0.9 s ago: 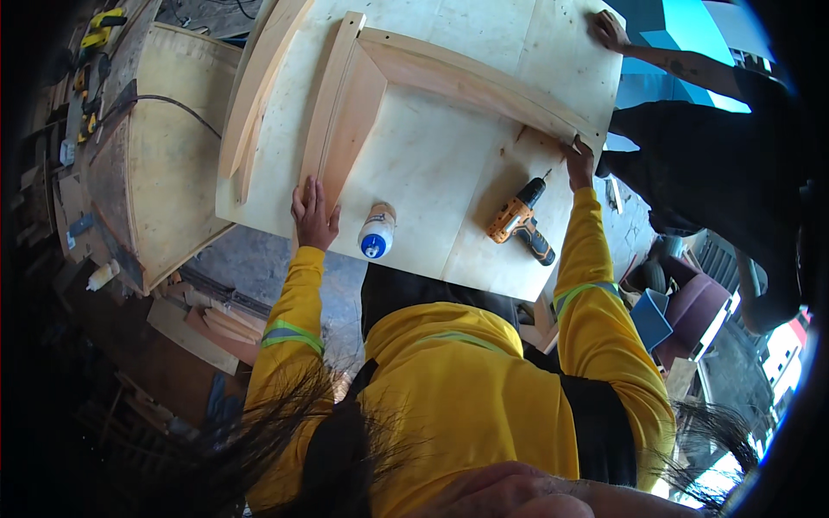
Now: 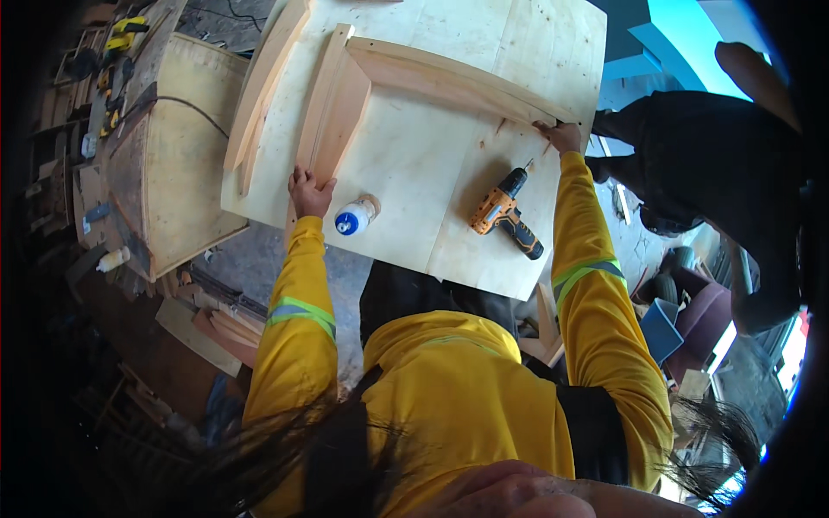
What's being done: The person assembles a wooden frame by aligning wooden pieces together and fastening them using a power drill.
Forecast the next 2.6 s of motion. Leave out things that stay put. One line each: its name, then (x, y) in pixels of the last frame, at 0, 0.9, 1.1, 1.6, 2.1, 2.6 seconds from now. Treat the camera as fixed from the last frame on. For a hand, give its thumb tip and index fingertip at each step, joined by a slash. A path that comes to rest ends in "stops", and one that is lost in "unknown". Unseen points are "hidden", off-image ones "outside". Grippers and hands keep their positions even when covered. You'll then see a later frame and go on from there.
L-shaped wooden frame: (360, 65) (339, 82) stops
left hand: (334, 181)/(310, 173) outside outside (155, 496)/(130, 481) (100, 418)/(94, 412) (81, 353)/(83, 351)
right hand: (534, 127)/(550, 132) (375, 257)/(370, 249) (316, 269)/(309, 261) (281, 248)/(277, 244) (164, 236)/(161, 231) (90, 358)/(86, 343)

